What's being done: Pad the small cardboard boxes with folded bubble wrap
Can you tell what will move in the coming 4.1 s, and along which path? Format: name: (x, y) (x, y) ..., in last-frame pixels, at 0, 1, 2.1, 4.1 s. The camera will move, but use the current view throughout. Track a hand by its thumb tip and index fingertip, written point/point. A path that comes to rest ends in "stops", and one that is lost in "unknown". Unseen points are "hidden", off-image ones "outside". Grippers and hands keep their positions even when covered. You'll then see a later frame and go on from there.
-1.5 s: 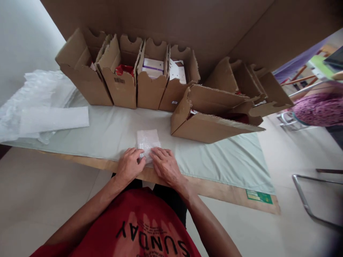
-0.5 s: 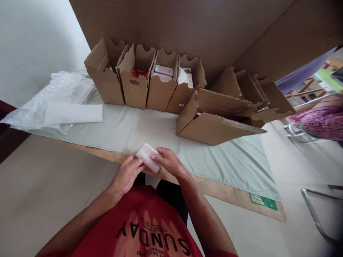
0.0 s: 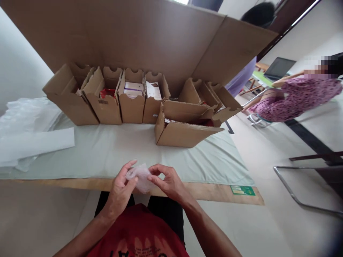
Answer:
small folded bubble wrap: (140, 178) (192, 117) (197, 126) (204, 105)
cardboard box with red and white snack bags: (186, 127) (188, 127) (184, 127) (178, 148)
left hand: (136, 175)/(135, 161) (170, 138)/(178, 136) (171, 136)/(177, 135) unknown
right hand: (147, 177)/(147, 174) (203, 123)/(202, 128) (201, 127)/(193, 126) (199, 155)/(194, 150)

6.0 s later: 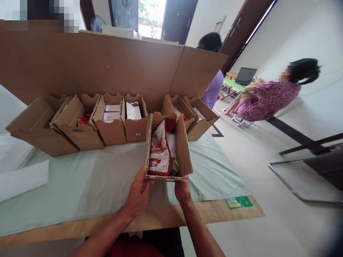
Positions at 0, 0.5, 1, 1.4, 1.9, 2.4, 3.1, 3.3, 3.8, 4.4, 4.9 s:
cardboard box with red and white snack bags: (167, 150) (166, 135) (167, 136) (164, 130) (163, 127) (164, 122) (161, 119) (161, 118) (152, 113) stops
cardboard box with white and brown carton: (136, 119) (136, 119) (136, 119) (136, 119) (136, 119) (136, 119) (136, 119) (136, 119) (134, 116) (157, 180) (161, 175)
cardboard box with tan and red packets: (178, 109) (178, 109) (178, 109) (178, 109) (180, 112) (185, 115) (175, 115) stops
left hand: (152, 179)/(151, 166) (154, 161)/(152, 150) (153, 165)/(151, 155) (150, 153)/(148, 142) (151, 150)/(148, 140) (152, 142)/(149, 132) (154, 136)/(149, 130) (156, 137)/(150, 130) (135, 184)/(141, 177) (116, 178)/(111, 158) (135, 174)/(132, 160)

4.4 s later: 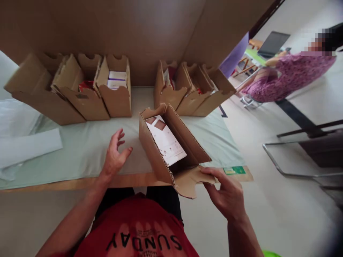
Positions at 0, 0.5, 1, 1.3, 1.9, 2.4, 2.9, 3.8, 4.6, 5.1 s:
cardboard box with white and brown carton: (170, 148) (173, 145) (191, 117) (188, 116) stops
small-bubble wrap sheet: (29, 147) (29, 147) (29, 147) (29, 147) (91, 141) (140, 152) (133, 161) (136, 154) (138, 147) (139, 150)
large-bubble wrap sheet: (16, 118) (16, 118) (16, 118) (16, 118) (16, 118) (16, 118) (16, 118) (16, 118) (16, 118) outside
left hand: (129, 147)/(122, 129) (146, 144)/(143, 132) (162, 134)/(160, 118) (104, 147)/(104, 137) (56, 156)/(67, 146) (115, 165)/(126, 154) (124, 163)/(126, 158) (133, 181)/(138, 167) (58, 148)/(56, 142) (21, 149)/(13, 144)
right hand: (204, 177)/(199, 171) (180, 176)/(189, 162) (194, 133)/(199, 127) (188, 151)/(196, 144) (180, 152)/(181, 146) (146, 160)/(143, 162) (145, 165)/(137, 162) (154, 167)/(154, 156) (154, 156)/(154, 146) (149, 158)/(152, 149)

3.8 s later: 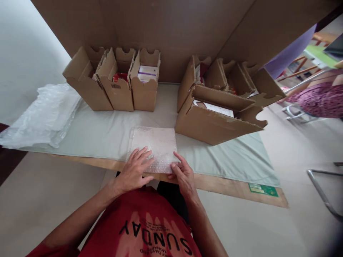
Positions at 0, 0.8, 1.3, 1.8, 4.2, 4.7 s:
small-bubble wrap sheet: (153, 148) (153, 141) (154, 144) (164, 157) hidden (200, 158)
large-bubble wrap sheet: (42, 116) (42, 116) (36, 112) hidden (127, 140) (127, 140)
small-bubble wrap sheet: hidden hidden hidden (43, 105) (49, 108) (153, 144)
left hand: (149, 173)/(155, 160) (92, 129)/(91, 124) (66, 125)/(60, 121) unknown
right hand: (171, 163)/(172, 153) (173, 152)/(174, 142) (167, 153)/(170, 145) (196, 156)/(191, 153) unknown

